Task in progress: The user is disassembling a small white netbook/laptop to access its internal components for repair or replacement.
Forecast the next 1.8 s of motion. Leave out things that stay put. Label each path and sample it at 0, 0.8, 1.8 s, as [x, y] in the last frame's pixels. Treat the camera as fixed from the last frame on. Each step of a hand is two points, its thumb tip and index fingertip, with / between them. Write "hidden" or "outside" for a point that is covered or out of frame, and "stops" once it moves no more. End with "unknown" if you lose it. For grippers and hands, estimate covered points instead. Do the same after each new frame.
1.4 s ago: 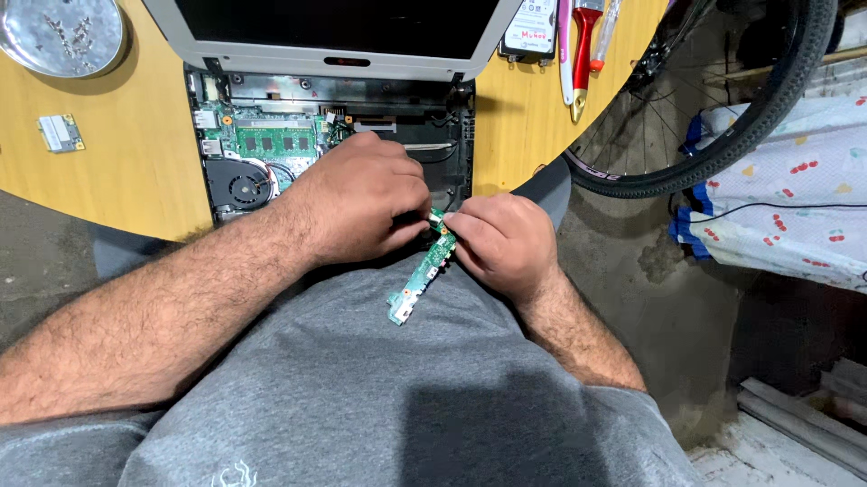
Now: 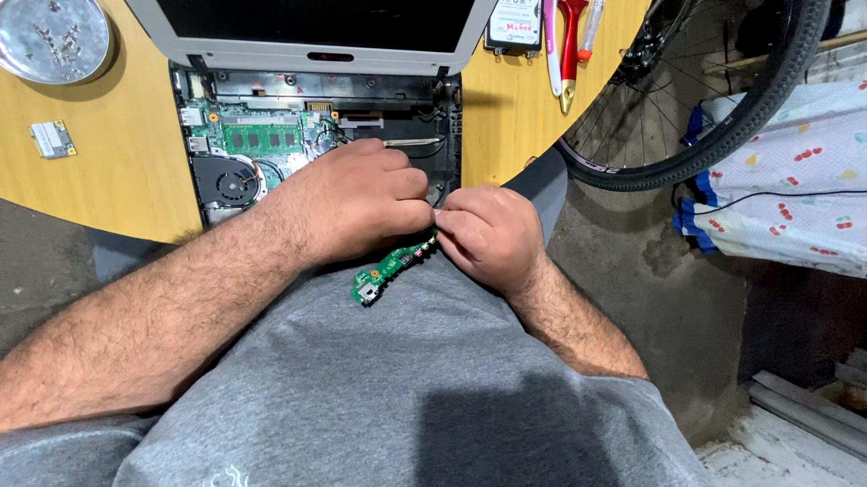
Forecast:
narrow green circuit board with ports: [396, 264] [415, 261] [441, 242]
orange-handled screwdriver: hidden [530, 243] [488, 213]
left hand: [415, 199]/[413, 214] [421, 222]/[425, 193] [427, 211]/[414, 182]
right hand: [434, 217]/[438, 218] [546, 288]/[543, 237] [477, 216]/[477, 200]

